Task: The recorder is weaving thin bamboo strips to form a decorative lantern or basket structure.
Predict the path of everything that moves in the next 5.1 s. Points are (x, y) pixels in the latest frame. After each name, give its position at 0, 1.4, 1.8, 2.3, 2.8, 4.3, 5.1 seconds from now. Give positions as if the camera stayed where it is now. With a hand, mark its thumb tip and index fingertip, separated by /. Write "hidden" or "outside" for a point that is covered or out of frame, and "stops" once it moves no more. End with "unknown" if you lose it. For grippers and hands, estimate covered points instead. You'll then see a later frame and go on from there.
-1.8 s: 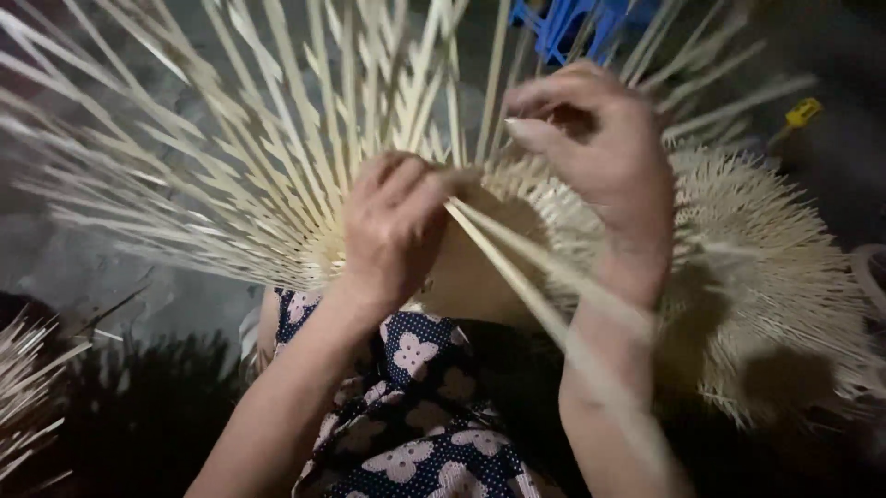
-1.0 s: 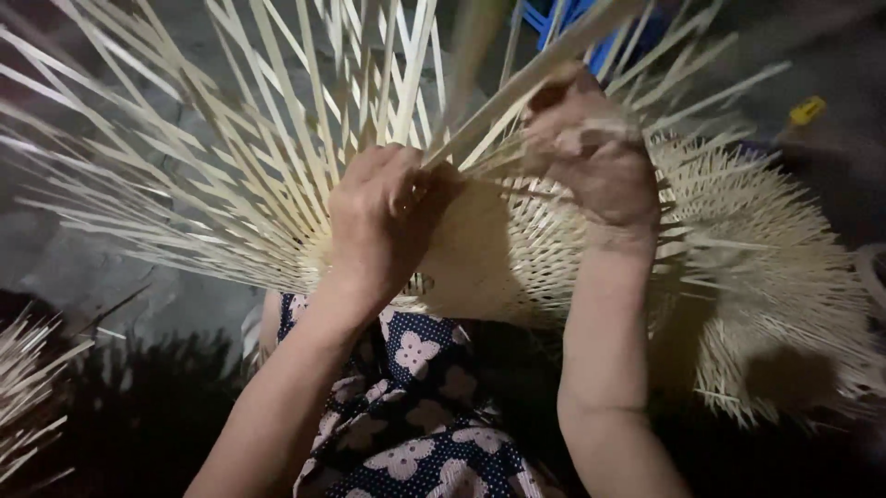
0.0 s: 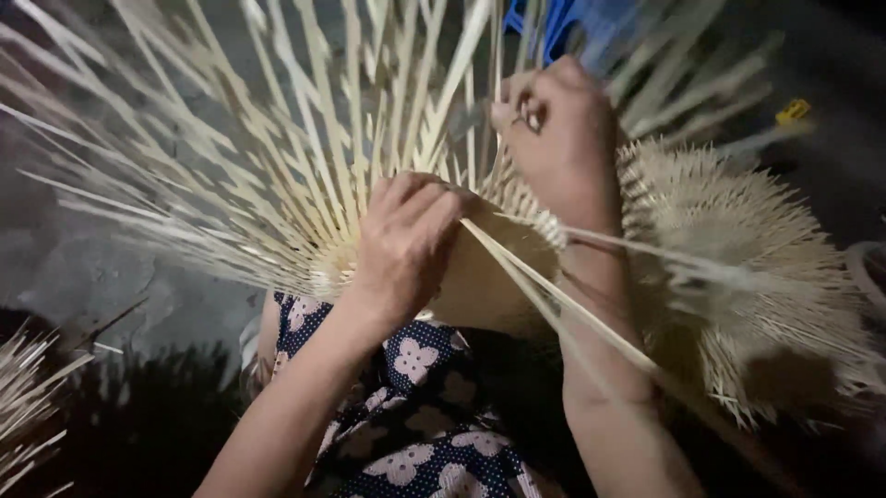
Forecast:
left hand: (452, 199)/(456, 198) (439, 184)/(409, 164) (455, 187)/(439, 159) (461, 188)/(454, 187) (456, 194)/(456, 191) (457, 189)/(446, 184) (465, 195)/(465, 187)
right hand: (504, 110)/(521, 97) (511, 104)/(505, 103) (514, 96)/(506, 82) (522, 121)/(543, 101) (500, 134)/(514, 118) (504, 89)/(520, 52) (473, 114)/(481, 88)

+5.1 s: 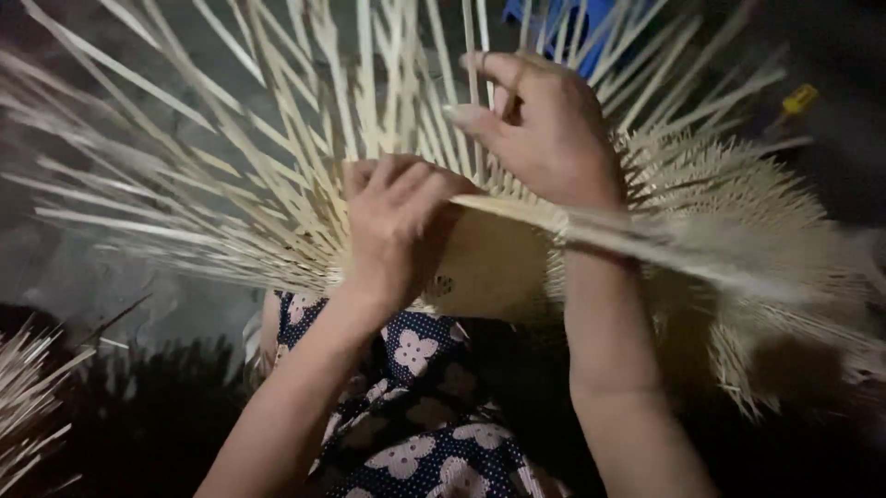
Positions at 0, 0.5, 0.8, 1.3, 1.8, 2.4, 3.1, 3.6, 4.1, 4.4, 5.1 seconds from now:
left hand: (454, 189)/(453, 181) (447, 189)/(426, 189) (462, 199)/(458, 187) (457, 187)/(456, 179) (464, 203)/(465, 189) (483, 207)/(478, 199) (452, 189)/(439, 184) (458, 197)/(460, 193) (470, 196)/(460, 194) (455, 177)/(442, 180) (440, 186)/(430, 179)
right hand: (459, 107)/(465, 80) (499, 147)/(499, 124) (480, 88)/(494, 34) (484, 83)/(506, 80) (487, 102)/(489, 93) (468, 116)/(473, 91) (510, 117)/(517, 81) (498, 85)/(509, 61) (461, 139)/(479, 130) (504, 150)/(517, 124) (574, 59)/(610, 39)

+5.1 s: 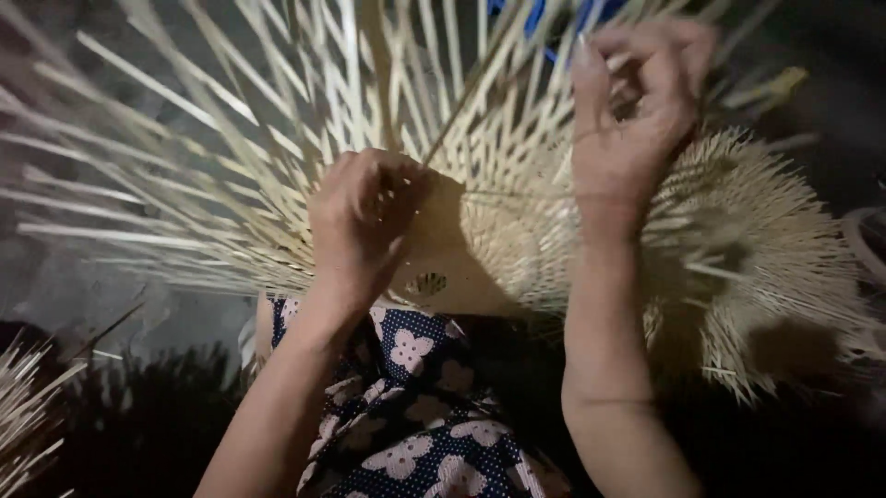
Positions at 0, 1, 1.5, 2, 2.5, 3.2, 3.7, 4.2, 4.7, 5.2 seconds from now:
partly woven bamboo basket with long splayed strips: (429, 221) (450, 220) (445, 223) (442, 223) (441, 223) (425, 223) (429, 221) (393, 236) (355, 251) (366, 241)
left hand: (429, 186)/(418, 180) (428, 188)/(415, 185) (442, 191)/(429, 187) (437, 191)/(423, 187) (440, 188)/(423, 191) (455, 180)/(389, 124) (414, 165)/(387, 112) (400, 15)/outside (389, 206)/(390, 200) (377, 184)/(364, 181)
right hand: (558, 55)/(594, 34) (485, 103)/(495, 101) (517, 64)/(523, 45) (516, 61)/(526, 8) (531, 29)/(547, 23) (470, 90)/(482, 84) (482, 69)/(484, 59) (570, 34)/(596, 8) (418, 137)/(414, 117) (446, 172)/(450, 161)

